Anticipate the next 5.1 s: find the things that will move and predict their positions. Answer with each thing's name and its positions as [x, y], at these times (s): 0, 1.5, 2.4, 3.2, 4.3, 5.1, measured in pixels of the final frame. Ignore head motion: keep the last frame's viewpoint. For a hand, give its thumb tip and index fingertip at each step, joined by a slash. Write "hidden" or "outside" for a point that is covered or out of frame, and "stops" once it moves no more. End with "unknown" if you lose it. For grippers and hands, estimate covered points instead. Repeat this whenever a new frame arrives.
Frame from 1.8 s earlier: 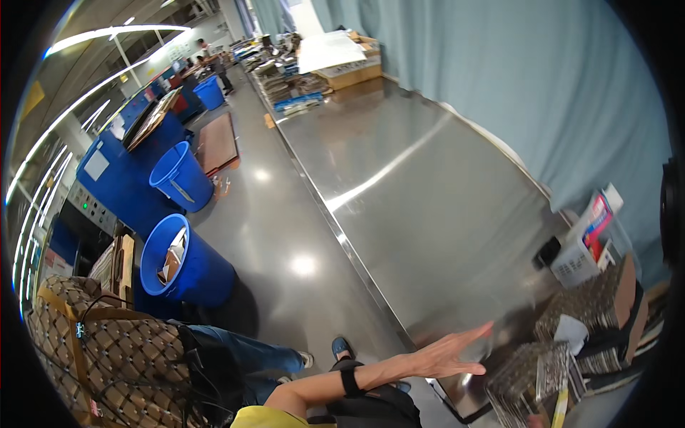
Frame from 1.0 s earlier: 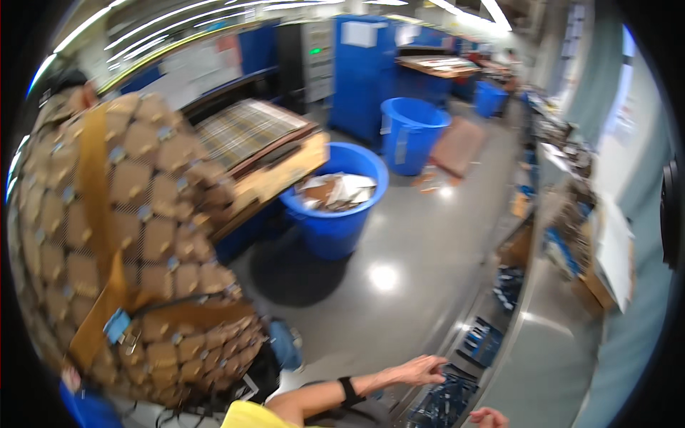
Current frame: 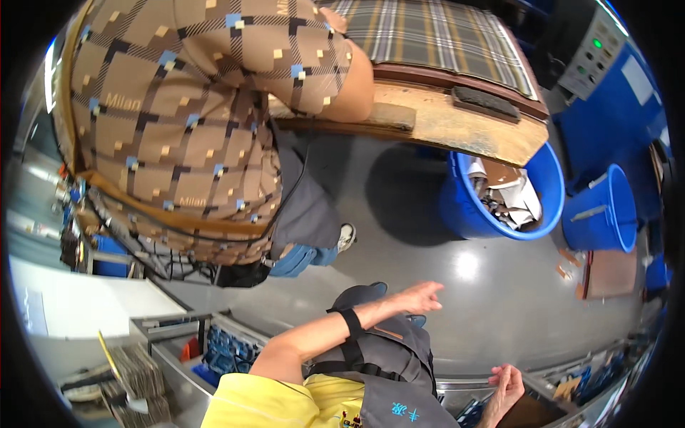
left hand: [440, 307]/[440, 285] [480, 259]/[476, 249] [564, 267]/[562, 264] [618, 270]/[616, 268] unknown
right hand: [510, 366]/[503, 366] [569, 312]/[565, 313] [613, 335]/[609, 337] [636, 337]/[634, 339] unknown

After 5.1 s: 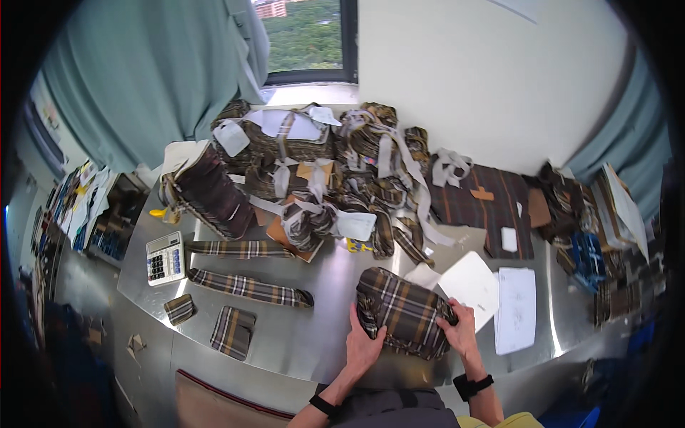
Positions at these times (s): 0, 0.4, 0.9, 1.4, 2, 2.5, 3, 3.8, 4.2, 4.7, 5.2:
stack of plaid fabric pieces: [404, 312] [392, 308] [390, 310] [391, 311] [409, 303] [407, 299] [400, 328] hidden hidden hidden hidden
small white pattern piece: [423, 277] [423, 277] [422, 268] [441, 258] [445, 255] [447, 260] [447, 260] hidden hidden hidden hidden
left hand: [386, 328]/[350, 304] [371, 333]/[330, 311] [365, 338]/[326, 315] [364, 336]/[326, 312] [385, 328]/[346, 306] [360, 361]/[322, 341] outside outside outside unknown
right hand: [437, 323]/[446, 307] [423, 322]/[429, 304] [431, 291]/[424, 287] [442, 278]/[438, 275] [449, 277]/[450, 270] [395, 325]/[394, 310] [280, 418]/[276, 407] outside outside unknown

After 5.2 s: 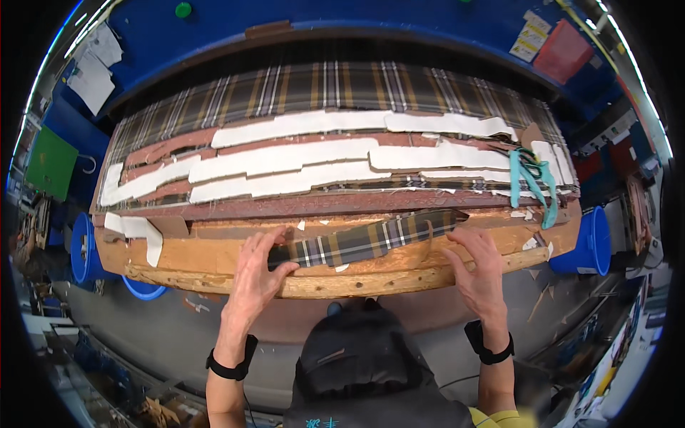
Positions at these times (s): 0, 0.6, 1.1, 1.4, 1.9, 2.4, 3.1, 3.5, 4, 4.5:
long plaid fabric strips: [366, 241] [353, 253] [366, 250] [365, 249] [363, 249] [382, 243] [352, 252] [349, 251] [364, 258] [347, 276]
left hand: [292, 266]/[285, 228] [271, 271]/[259, 234] [263, 273]/[257, 234] [257, 273]/[251, 234] [257, 270]/[255, 239] [311, 267]/[310, 223] [342, 289]/[363, 265] [342, 287]/[361, 260] [348, 275]/[361, 246] [351, 296]/[363, 274]
right hand: [449, 252]/[452, 235] [456, 235]/[458, 217] [460, 233]/[465, 230] [452, 234]/[459, 227] [451, 235]/[455, 229] [450, 289]/[451, 280] [453, 241]/[454, 230] [429, 245]/[424, 221] [442, 267]/[431, 257] [444, 265]/[431, 258]

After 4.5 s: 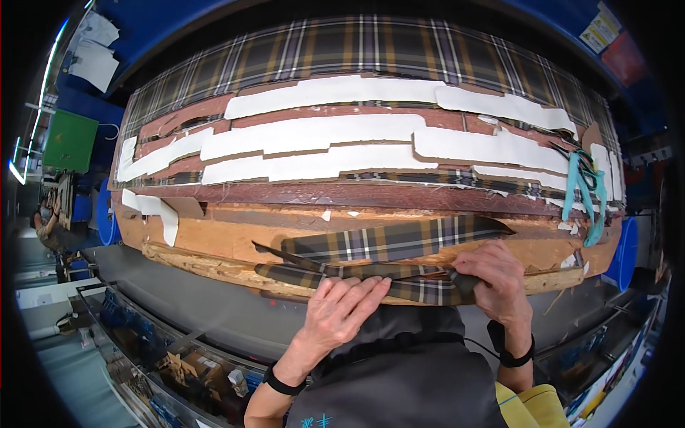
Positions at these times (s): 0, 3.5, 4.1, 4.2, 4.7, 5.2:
large plaid fabric sheet: [364, 47] [384, 81] [347, 64] [347, 63] [350, 66] [291, 69]
left hand: [370, 298]/[385, 279] [152, 117]/[160, 122] [172, 107]/[161, 100] [170, 103]/[159, 97] [165, 114]/[159, 108] [160, 109]/[151, 106]
right hand: [477, 274]/[464, 267] [447, 201]/[454, 175] [425, 100]/[443, 87] [432, 100]/[450, 89] [460, 83]/[469, 96] [502, 102]/[500, 102]

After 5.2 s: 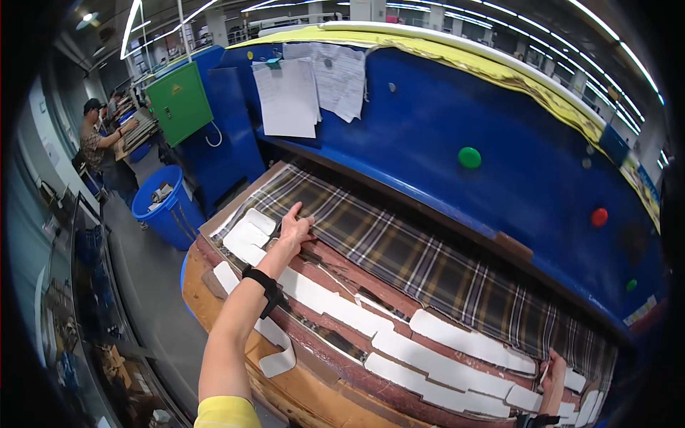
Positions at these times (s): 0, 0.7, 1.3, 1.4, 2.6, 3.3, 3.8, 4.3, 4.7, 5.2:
large plaid fabric sheet: [428, 260] [428, 264] [492, 292] [488, 299] [512, 313] [512, 313] [512, 313] [519, 332] [525, 336] [531, 342]
bunch of white fabric scraps: [412, 351] [412, 351] [417, 361] [420, 365] [509, 409] stops
left hand: [317, 218]/[306, 201] [308, 230]/[304, 212] [304, 248]/[300, 232] [289, 249]/[291, 230] outside/[521, 412] outside outside outside outside outside
right hand: [555, 352]/[553, 353] [555, 374]/[547, 369] [544, 367]/[540, 380] [539, 367]/[536, 380] unknown

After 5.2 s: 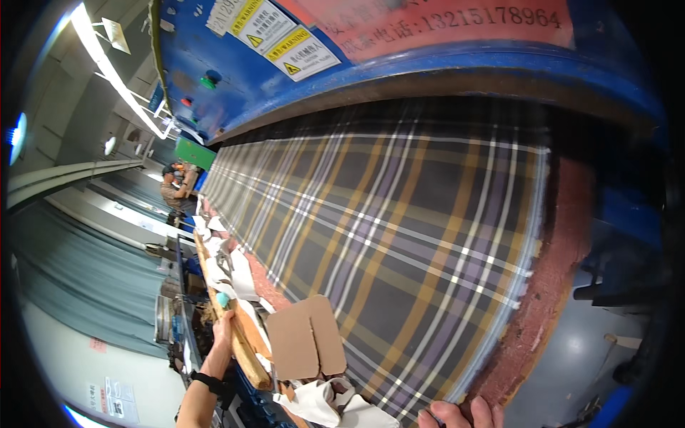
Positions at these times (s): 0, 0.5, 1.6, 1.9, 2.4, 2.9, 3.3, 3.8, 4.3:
large plaid fabric sheet: [364, 219] [347, 229] [357, 230] [351, 218] [338, 228] [339, 225] [350, 210] [376, 151] [376, 151]
left hand: [233, 310]/[235, 315] [228, 310]/[233, 316] [271, 274]/[250, 240] [392, 357]/[403, 264] [380, 379]/[420, 305] [383, 378]/[422, 306] [405, 365]/[442, 294] [336, 321]/[336, 277] [236, 287]/[232, 267]
right hand: outside/[424, 414] outside/[419, 423] outside/[418, 420] outside/[416, 421] outside/[411, 426] outside/[411, 426] outside/[426, 419] [443, 425]/[453, 413] [434, 345]/[455, 338]

